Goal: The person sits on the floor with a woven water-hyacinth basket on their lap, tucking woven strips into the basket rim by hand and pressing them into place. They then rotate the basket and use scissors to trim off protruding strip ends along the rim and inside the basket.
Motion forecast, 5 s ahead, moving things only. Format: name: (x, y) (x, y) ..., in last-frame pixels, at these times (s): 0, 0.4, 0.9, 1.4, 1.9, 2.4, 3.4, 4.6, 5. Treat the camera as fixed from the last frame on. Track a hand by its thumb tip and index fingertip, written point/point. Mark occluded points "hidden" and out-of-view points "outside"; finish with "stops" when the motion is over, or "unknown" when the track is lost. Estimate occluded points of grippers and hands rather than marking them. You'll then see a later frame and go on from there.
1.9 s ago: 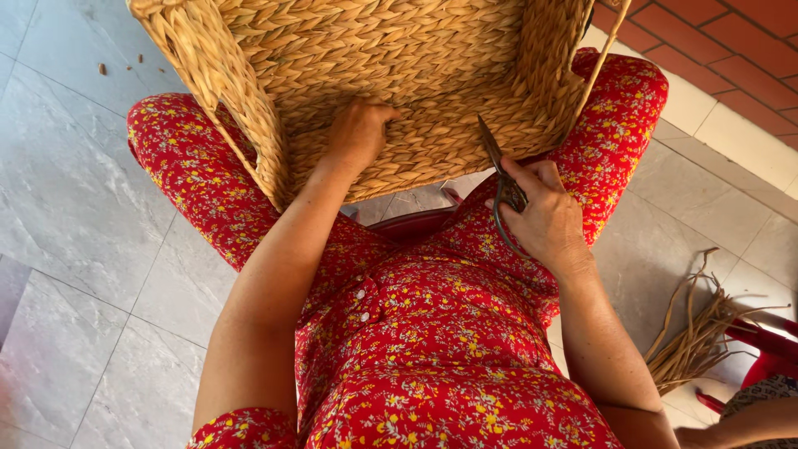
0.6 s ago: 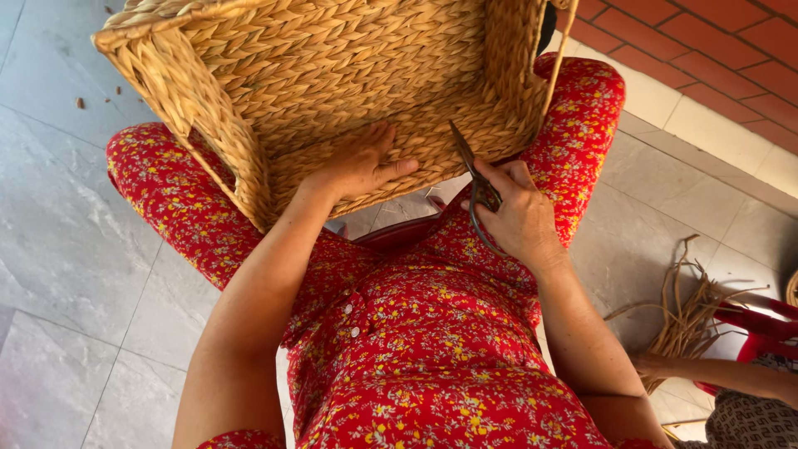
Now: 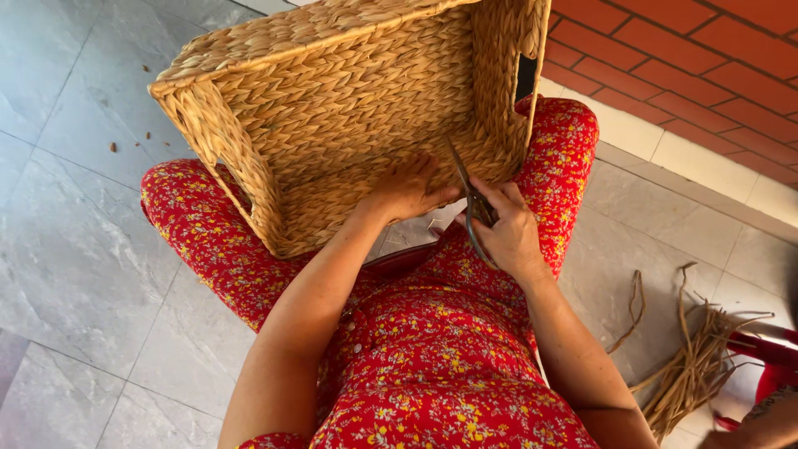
rectangular woven basket: (362, 110) (352, 101) (367, 102) (382, 87) (379, 95) (387, 105) (390, 104) (360, 95) (346, 74)
large metal scissors: (474, 200) (509, 183) (525, 147) (498, 139) (486, 150) (492, 173) (418, 246) (500, 167) (499, 162)
left hand: (456, 194)/(433, 156) (439, 219)/(425, 160) (429, 213)/(420, 157) (410, 212)/(389, 166) (344, 253)/(343, 216) (341, 235)/(341, 224) (358, 226)/(350, 225) (386, 171)/(369, 157) (358, 138)/(339, 141)
right hand: (461, 220)/(475, 177) (488, 182)/(521, 141) (503, 147)/(538, 112) (483, 159)/(504, 114) (475, 173)/(487, 130) (476, 195)/(482, 140) (441, 269)/(399, 232) (486, 175)/(500, 140) (485, 170)/(500, 136)

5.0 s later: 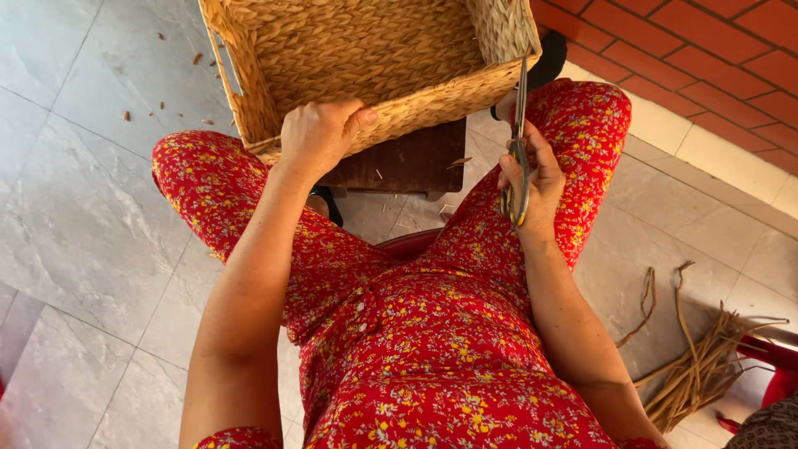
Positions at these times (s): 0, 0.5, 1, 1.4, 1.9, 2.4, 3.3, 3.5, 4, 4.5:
rectangular woven basket: (368, 50) (360, 45) (347, 14) (350, 33) (350, 45) (332, 21) outside (356, 19) (404, 76) (442, 131)
large metal scissors: (519, 150) (515, 149) (518, 151) (530, 142) (521, 141) (511, 139) (504, 134) (503, 130) (522, 162) hidden
left hand: (376, 117)/(356, 119) (448, 96)/(428, 92) outside outside outside outside (157, 3)/(187, 16) (182, 51)/(206, 79) (251, 127)/(258, 140) (255, 92)/(245, 72)
right hand: (503, 157)/(521, 123) (499, 156)/(521, 124) (502, 158)/(526, 125) (514, 147)/(537, 114) (507, 149)/(528, 114) (496, 146)/(517, 112) (489, 140)/(509, 107) (491, 136)/(508, 105) (519, 123)/(517, 100) (555, 133)/(540, 111)

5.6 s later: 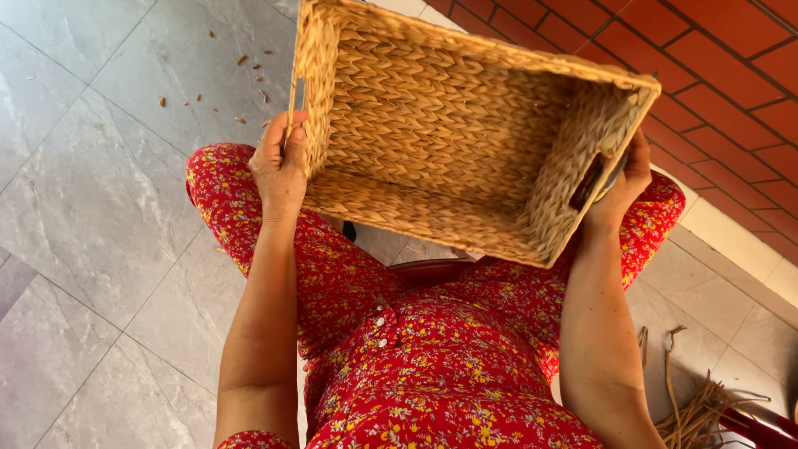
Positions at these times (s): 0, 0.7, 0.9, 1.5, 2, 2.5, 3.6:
rectangular woven basket: (455, 131) (438, 119) (442, 123) (440, 116) (419, 109) (403, 124) (400, 131)
large metal scissors: (605, 177) (582, 169) (583, 171) (607, 148) (584, 154) (594, 163) (587, 175)
left hand: (299, 124)/(300, 110) (289, 107)/(290, 90) (290, 111)/(289, 93) (303, 92)/(306, 85) (290, 80)/(288, 70) (264, 124)/(265, 112) (261, 135)/(260, 122)
right hand: (609, 141)/(626, 118) (587, 128)/(607, 108) (587, 131)/(605, 113) (598, 141)/(620, 120) (573, 150)/(595, 131) (589, 171)/(604, 145) (588, 190)/(587, 158)

